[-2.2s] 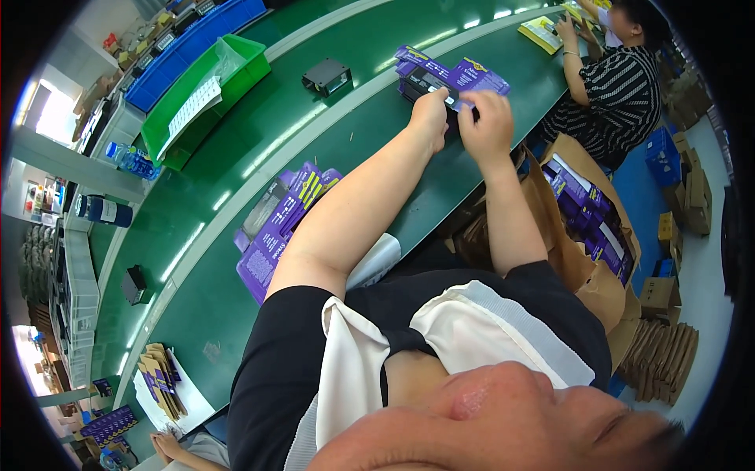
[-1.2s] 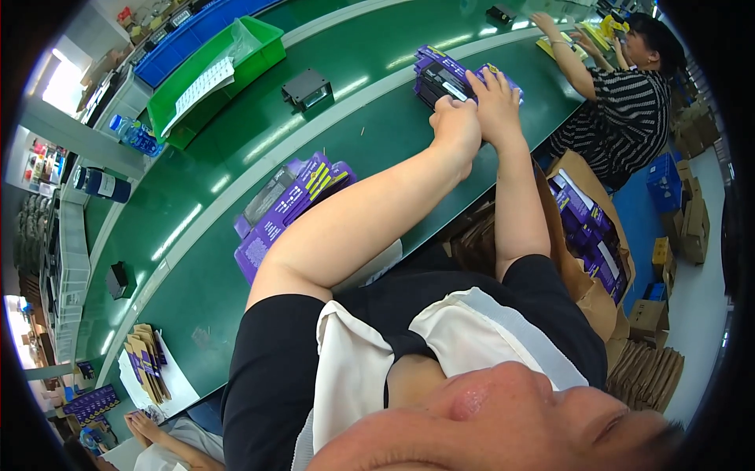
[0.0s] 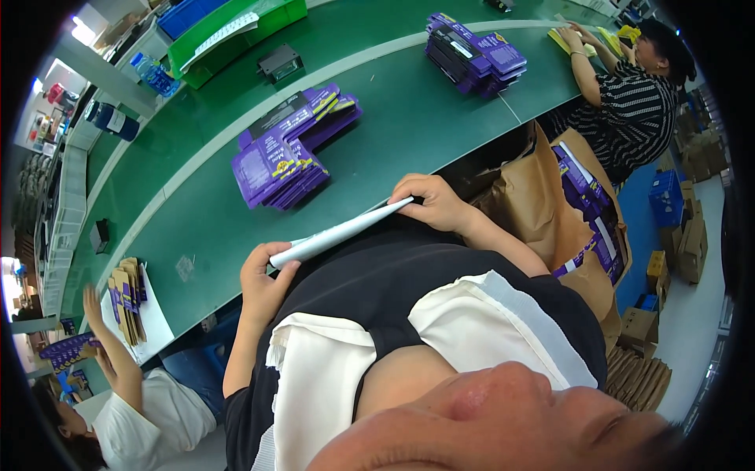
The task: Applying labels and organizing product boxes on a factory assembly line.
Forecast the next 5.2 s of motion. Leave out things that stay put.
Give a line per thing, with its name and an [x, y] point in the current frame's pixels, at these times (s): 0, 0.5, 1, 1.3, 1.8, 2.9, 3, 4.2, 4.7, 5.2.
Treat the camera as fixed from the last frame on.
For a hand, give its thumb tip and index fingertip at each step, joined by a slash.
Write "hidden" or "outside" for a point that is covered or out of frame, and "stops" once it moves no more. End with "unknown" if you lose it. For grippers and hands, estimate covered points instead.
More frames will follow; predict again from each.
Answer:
white barcode label sheet: [340, 233] [326, 231] [317, 222] [328, 229] [330, 232] [331, 244] [331, 245] [329, 240] stops
left hand: [294, 267]/[287, 247] [269, 258]/[265, 253] [252, 235]/[259, 233] [258, 249]/[246, 237] [297, 276]/[278, 246] [312, 250]/[309, 247] [311, 250]/[308, 246] [314, 242]/[311, 246] [305, 240]/[304, 243] [302, 245]/[298, 252]
right hand: [400, 213]/[391, 207] [389, 195]/[376, 180] [384, 185]/[369, 161] [393, 210]/[379, 185] [396, 218]/[383, 194] [342, 241]/[341, 235] [340, 241]/[340, 236] [341, 229]/[325, 219] [348, 219]/[333, 208] [346, 226]/[336, 218]

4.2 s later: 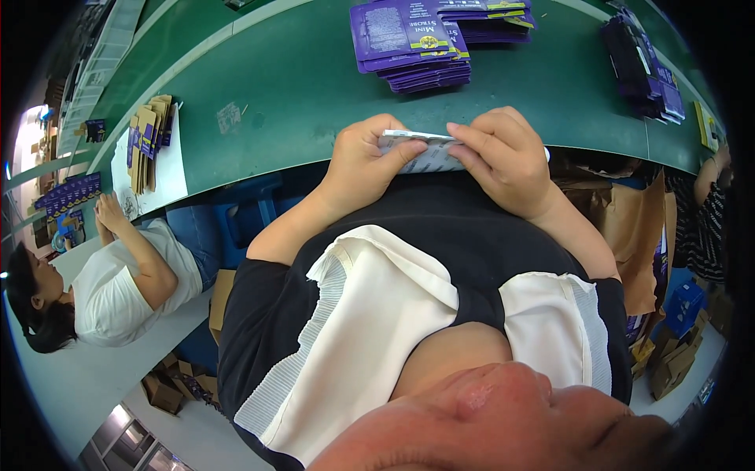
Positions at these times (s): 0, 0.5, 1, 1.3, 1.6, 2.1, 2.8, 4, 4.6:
white barcode label sheet: [434, 152] [434, 148] [430, 147] [427, 148] [424, 149] [420, 147] [426, 143] [439, 127] [438, 136]
left hand: [419, 148]/[411, 149] [410, 140]/[404, 141] [399, 143]/[389, 148] [391, 138]/[381, 144] [381, 136]/[373, 140] [368, 134]/[363, 134] [353, 129]/[348, 129] [357, 122]/[342, 108] [364, 137]/[349, 129]
right hand: [459, 150]/[452, 130] [472, 143]/[467, 123] [468, 150]/[465, 137] [477, 144]/[474, 125] [481, 148]/[482, 126] [489, 150]/[488, 131] [500, 152]/[502, 127] [512, 138]/[518, 131] [510, 138]/[516, 136]

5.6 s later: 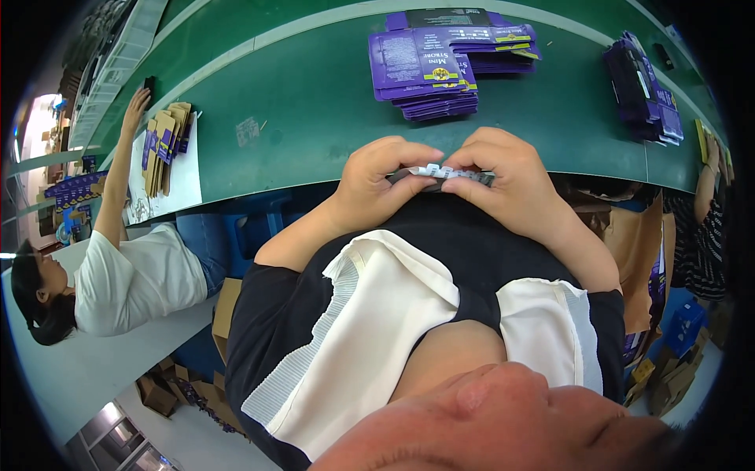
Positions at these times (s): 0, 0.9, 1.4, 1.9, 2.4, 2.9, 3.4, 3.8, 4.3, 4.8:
white barcode label sheet: [441, 175] [438, 174] [433, 179] [436, 170] [429, 167] [433, 166] [431, 159] stops
small white barcode sticker: hidden hidden hidden hidden hidden [508, 183] [511, 79] [475, 44] [484, 9] [434, 25]
left hand: [425, 180]/[429, 168] [419, 179]/[414, 175] [409, 182]/[409, 175] [394, 172]/[393, 167] [381, 164]/[378, 160] [382, 156]/[378, 153] [340, 63]/[384, 71] [440, 67]/[449, 49] [415, 37]/[406, 5] [433, 59]/[411, 35]
right hand: [456, 189]/[445, 159] [476, 182]/[481, 173] [480, 186]/[484, 176] [494, 169]/[492, 146] [515, 167]/[514, 149] [531, 189]/[534, 188] [537, 86]/[550, 25] [487, 51]/outside [495, 9]/outside [447, 15]/outside

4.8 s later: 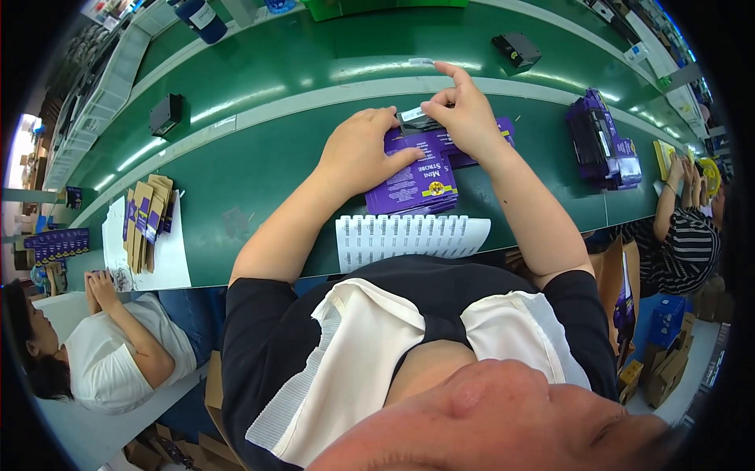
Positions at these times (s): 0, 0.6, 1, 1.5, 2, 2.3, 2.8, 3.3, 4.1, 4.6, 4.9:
flat purple product box: [425, 145] [425, 145] [425, 145] [425, 145] [425, 145] [425, 145] [425, 145] [432, 144] [555, 126] [532, 131] [532, 131]
small white barcode sticker: [414, 114] [412, 117] [411, 117] [414, 117] [418, 116] [420, 117] [421, 117] [419, 117] [571, 135] [560, 136] [553, 136]
small white barcode sticker: [422, 61] [423, 64] [418, 64] [413, 60] [417, 66] [417, 70] [428, 65] [424, 64] [589, 124] [523, 110] [422, 112]
left hand: [414, 154]/[393, 127] [418, 153]/[394, 129] [417, 152]/[396, 126] [416, 153]/[403, 121] [418, 151]/[407, 122] [417, 151]/[407, 120] [419, 147]/[416, 117] [425, 139]/[420, 102] [409, 141]/[410, 104] [403, 145]/[398, 107] [392, 151]/[389, 131]
right hand: [427, 105]/[436, 70] [426, 109]/[434, 73] [426, 109]/[431, 72] [430, 109]/[425, 66] [436, 112]/[432, 73] [437, 113]/[433, 73] [439, 107]/[441, 73] [457, 134]/[441, 74] [551, 153]/[585, 134] [531, 120]/[542, 121] [437, 101]/[442, 83]

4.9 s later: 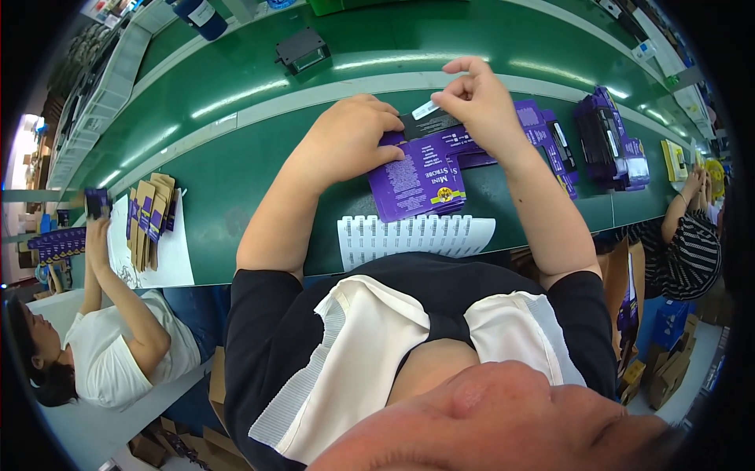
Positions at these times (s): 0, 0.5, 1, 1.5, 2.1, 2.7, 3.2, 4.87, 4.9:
white barcode label sheet: [414, 237] [414, 237] [414, 237] [414, 237] [414, 237] [414, 237] [414, 237] [442, 243] [442, 244]
flat purple product box: [429, 151] [429, 151] [429, 151] [429, 151] [429, 151] [429, 151] [441, 144] [536, 130] [536, 130]
small white barcode sticker: [426, 110] [415, 117] [415, 118] [419, 116] [423, 116] [420, 116] [439, 103] [559, 136] [559, 136]
left hand: [396, 149]/[392, 128] [392, 151]/[390, 130] [392, 150]/[391, 128] [396, 142]/[403, 123] [400, 137]/[407, 118] [423, 138]/[419, 92] [383, 83]/[401, 79] [427, 238]/[435, 220] [429, 238]/[436, 222]
right hand: [442, 98]/[447, 79] [430, 106]/[438, 92] [430, 107]/[437, 92] [431, 109]/[435, 95] [437, 103]/[443, 89] [453, 110]/[451, 92] [489, 150]/[477, 118] [467, 241]/[466, 237] [468, 244]/[467, 241]

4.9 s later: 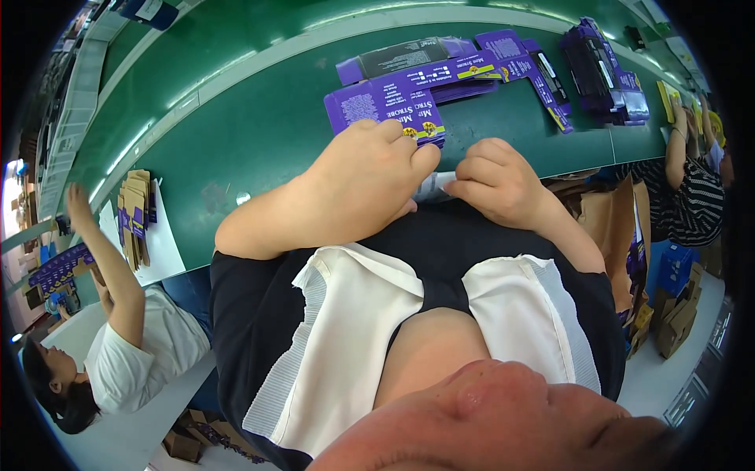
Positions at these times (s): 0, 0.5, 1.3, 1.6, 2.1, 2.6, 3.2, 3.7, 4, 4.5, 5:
white barcode label sheet: [427, 187] [426, 186] [394, 183] stops
flat purple product box: [399, 91] [399, 91] [399, 91] [399, 91] [399, 91] [399, 91] [399, 91] [399, 91] [399, 91] [404, 88] [528, 10]
small white barcode sticker: hidden hidden [413, 27] [382, 53] [379, 58] [380, 58] [382, 59] [388, 58] [394, 56] [391, 58] [549, 9]
small white barcode sticker: hidden [489, 185] outside [381, 4] [376, 11] [375, 13] [376, 7] [383, 13] outside [393, 18] [579, 1]
left hand: [408, 182]/[412, 163] [411, 179]/[410, 158] [362, 62]/[357, 46] [353, 83]/[353, 70] [354, 83]/[351, 74] [357, 78]/[357, 70] [356, 82]/[363, 71] [368, 75]/[374, 65] [386, 76]/[388, 57] [390, 78]/[379, 33] [349, 35]/[367, 38]
right hand: [455, 185]/[454, 182] [495, 182]/[497, 156] [422, 27]/outside [390, 40]/[398, 4] [387, 46]/[393, 10] [389, 47]/[393, 13] [401, 45]/[391, 4] [406, 48]/[398, 11] [407, 36]/[407, 4] [442, 77]/[408, 13] [535, 55]/[571, 15]

